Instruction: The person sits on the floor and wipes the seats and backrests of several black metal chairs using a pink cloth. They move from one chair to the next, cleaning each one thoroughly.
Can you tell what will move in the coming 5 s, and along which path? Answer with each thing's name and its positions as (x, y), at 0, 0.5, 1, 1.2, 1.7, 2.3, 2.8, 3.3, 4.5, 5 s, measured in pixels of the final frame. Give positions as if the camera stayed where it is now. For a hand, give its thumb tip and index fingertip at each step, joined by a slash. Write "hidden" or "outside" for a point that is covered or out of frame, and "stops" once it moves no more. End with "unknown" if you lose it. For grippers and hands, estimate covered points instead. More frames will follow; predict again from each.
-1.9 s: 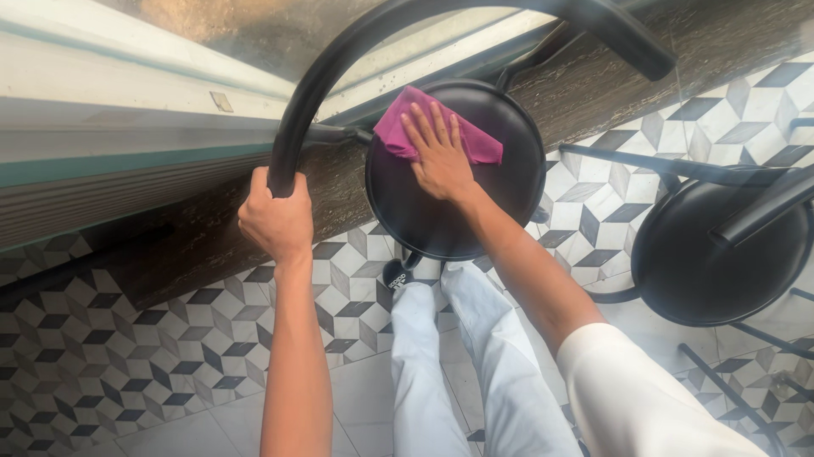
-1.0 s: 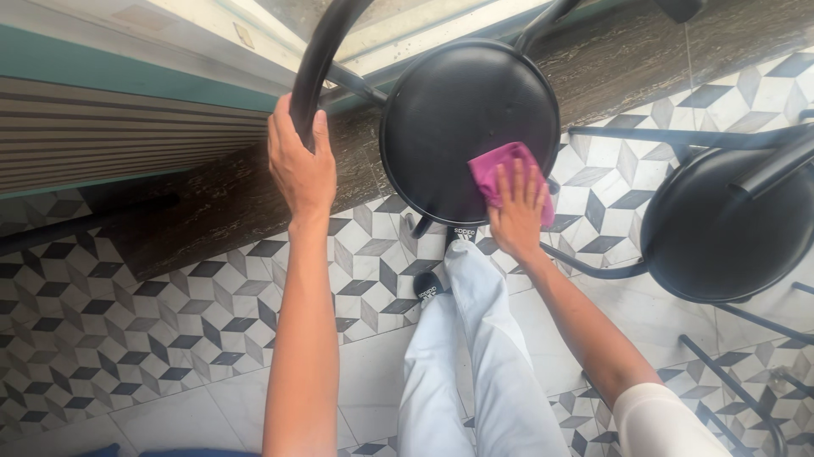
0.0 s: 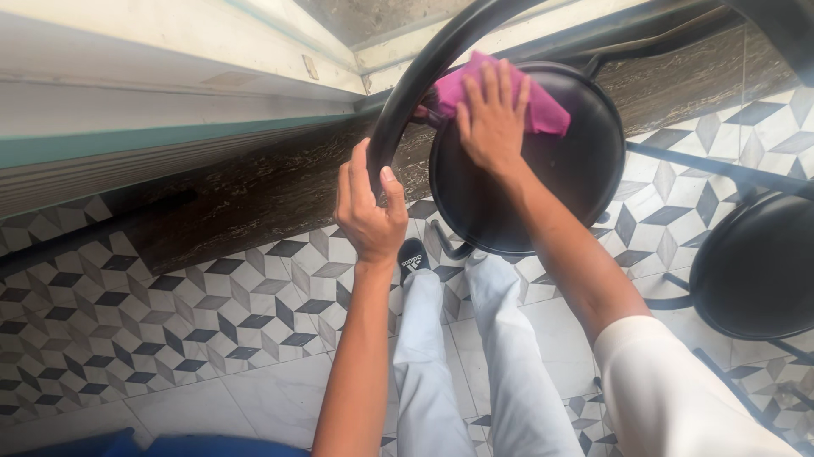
pink cloth: (499, 99) (486, 219) (600, 212) (615, 214) (604, 253) outside outside outside outside outside
black metal chair with round seat: (761, 264) (761, 264) (761, 264) (761, 264) (761, 264) (761, 264) (761, 264) (761, 264) outside outside
left hand: (383, 167)/(365, 137) (379, 212)/(351, 183) (528, 274)/(522, 245) (560, 280)/(548, 257) (578, 303)/(558, 284) outside/(794, 435) outside outside outside outside
right hand: (459, 108)/(467, 80) (466, 240)/(459, 212) (583, 244)/(600, 215) (593, 225)/(603, 205) (634, 250)/(620, 239) outside outside outside outside outside

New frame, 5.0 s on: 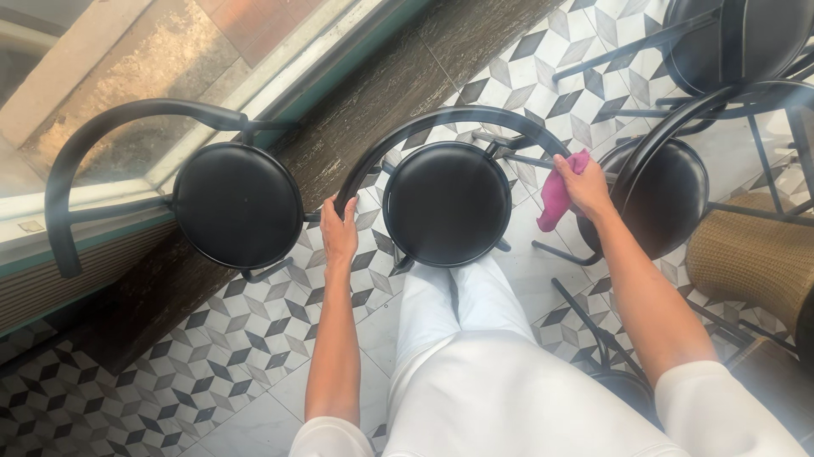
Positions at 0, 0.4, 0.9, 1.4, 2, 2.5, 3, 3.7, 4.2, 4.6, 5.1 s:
pink cloth: (560, 189) (494, 137) (440, 77) (432, 63) (445, 98) (411, 269) (411, 285) (409, 138) (387, 123) (390, 139) (385, 123)
black metal chair with round seat: (446, 204) (399, 175) (363, 141) (355, 130) stops
left hand: (350, 195)/(335, 194) (298, 181)/(281, 180) (256, 159)/(235, 143) (247, 153)/(225, 136) (288, 177)/(259, 164) (389, 272)/(405, 267) (388, 269)/(398, 262) (355, 187)/(343, 176) (343, 178)/(319, 160) (343, 174)/(324, 162) (346, 174)/(320, 154)
right hand: (555, 155)/(559, 169) (484, 107)/(492, 119) (427, 45)/(436, 60) (422, 34)/(428, 32) (454, 74)/(454, 69) (422, 247)/(410, 238) (417, 275)/(412, 260) (408, 162)/(396, 131) (379, 135)/(381, 104) (384, 153)/(377, 121) (362, 126)/(378, 81)

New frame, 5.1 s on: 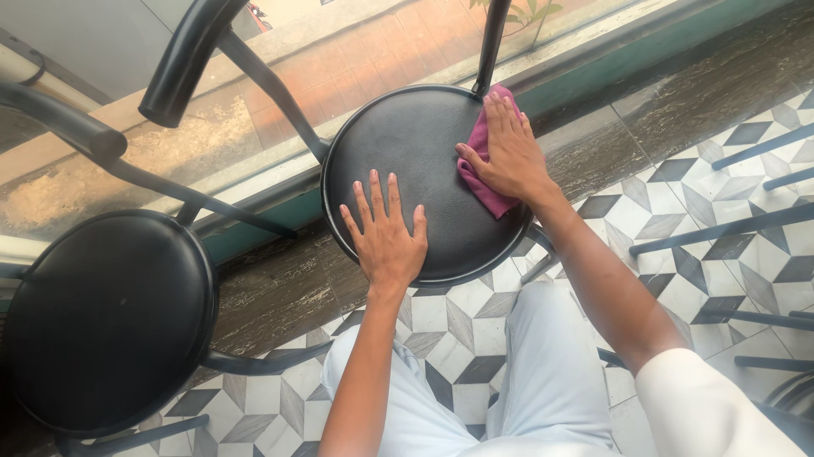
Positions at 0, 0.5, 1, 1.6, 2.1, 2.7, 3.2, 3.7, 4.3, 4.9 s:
pink cloth: (491, 152) (517, 190) (473, 226) (480, 209) (457, 208) (456, 209) (439, 167) (448, 122) (418, 117) (375, 143)
left hand: (419, 212)/(390, 178) (413, 209)/(391, 175) (410, 208)/(389, 175) (400, 206)/(385, 174) (398, 204)/(383, 171) (403, 203)/(379, 169) (413, 197)/(378, 173) (403, 204)/(380, 177) (401, 194)/(376, 176) (394, 198)/(359, 174)
right hand: (460, 149)/(493, 97) (481, 196)/(491, 144) (441, 249)/(432, 198) (451, 216)/(440, 173) (429, 219)/(421, 170) (428, 218)/(421, 170) (404, 172)/(401, 123) (406, 112)/(414, 67) (378, 106)/(382, 71) (337, 142)/(329, 111)

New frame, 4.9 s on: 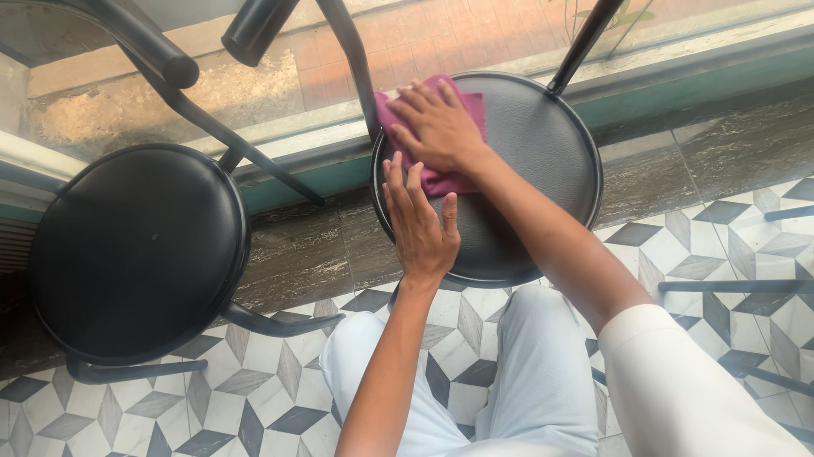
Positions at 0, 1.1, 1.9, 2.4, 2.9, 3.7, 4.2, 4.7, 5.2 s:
pink cloth: (432, 136) (389, 169) (389, 221) (414, 230) (496, 238) (509, 211) (485, 245) (560, 252) (587, 205)
left hand: (452, 193)/(419, 163) (397, 177)/(364, 155) (383, 208)/(370, 204) (441, 260)/(401, 221) (506, 282)/(499, 229) (484, 211)/(469, 166) (443, 187)/(438, 150) stops
right hand: (396, 127)/(393, 95) (486, 181)/(502, 136) (484, 180)/(502, 134) (484, 179)/(504, 133) (556, 152)/(539, 125) (488, 207)/(495, 164) (470, 281)/(469, 232) (531, 265)/(579, 228) (577, 201)/(599, 166)

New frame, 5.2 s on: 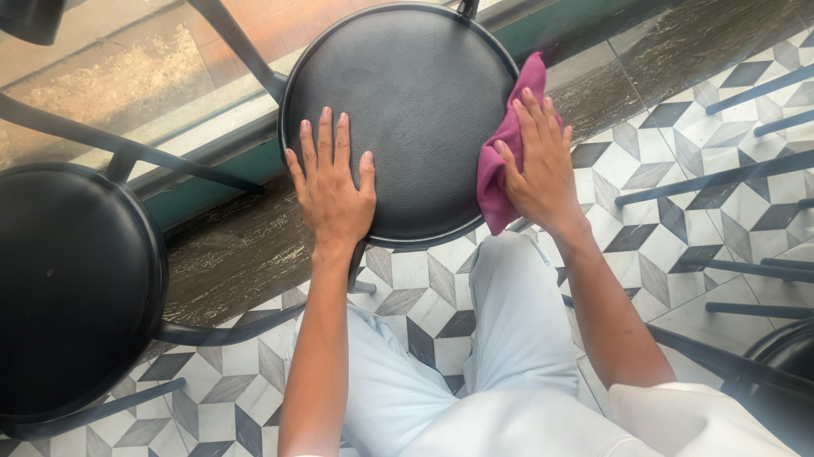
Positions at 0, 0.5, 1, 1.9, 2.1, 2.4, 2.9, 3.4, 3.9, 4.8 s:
pink cloth: (514, 145) (498, 105) (490, 89) (381, 74) (486, 93) (428, 69) (466, 69) (496, 133) (453, 160) (476, 198)
left hand: (368, 158)/(344, 116) (369, 159)/(345, 117) (371, 162)/(345, 121) (365, 166)/(339, 122) (368, 164)/(340, 119) (368, 164)/(339, 125) (347, 164)/(325, 136) (326, 159)/(324, 130) (325, 154)/(313, 127) (352, 160)/(322, 124)
right hand: (502, 142)/(519, 100) (474, 93)/(494, 49) (459, 60)/(483, 5) (321, 80)/(321, 42) (437, 66)/(456, 17) (365, 49)/outside (414, 50)/outside (457, 125)/(467, 70) (406, 165)/(406, 109) (437, 205)/(461, 150)

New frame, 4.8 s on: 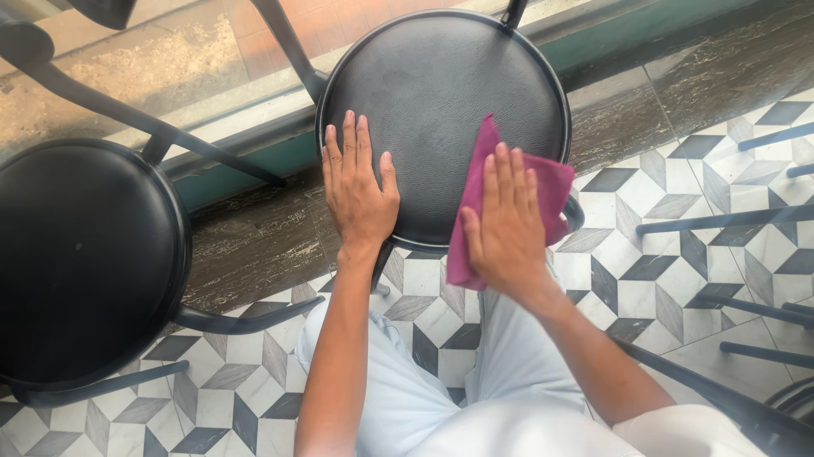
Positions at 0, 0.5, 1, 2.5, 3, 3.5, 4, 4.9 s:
pink cloth: (506, 203) (525, 142) (490, 74) (412, 173) (406, 178) (425, 83) (535, 109) (485, 182)
left hand: (385, 156)/(359, 118) (392, 157)/(356, 117) (392, 158)/(355, 118) (360, 156)/(334, 120) (345, 154)/(320, 109) (390, 153)/(347, 116) (366, 147)/(352, 114) (352, 138)/(347, 107)
right hand: (467, 207)/(496, 154) (487, 130)/(520, 79) (447, 47)/outside (371, 180)/(362, 125) (365, 185)/(346, 140) (374, 72)/(382, 30) (506, 85)/(531, 32) (438, 199)/(449, 138)

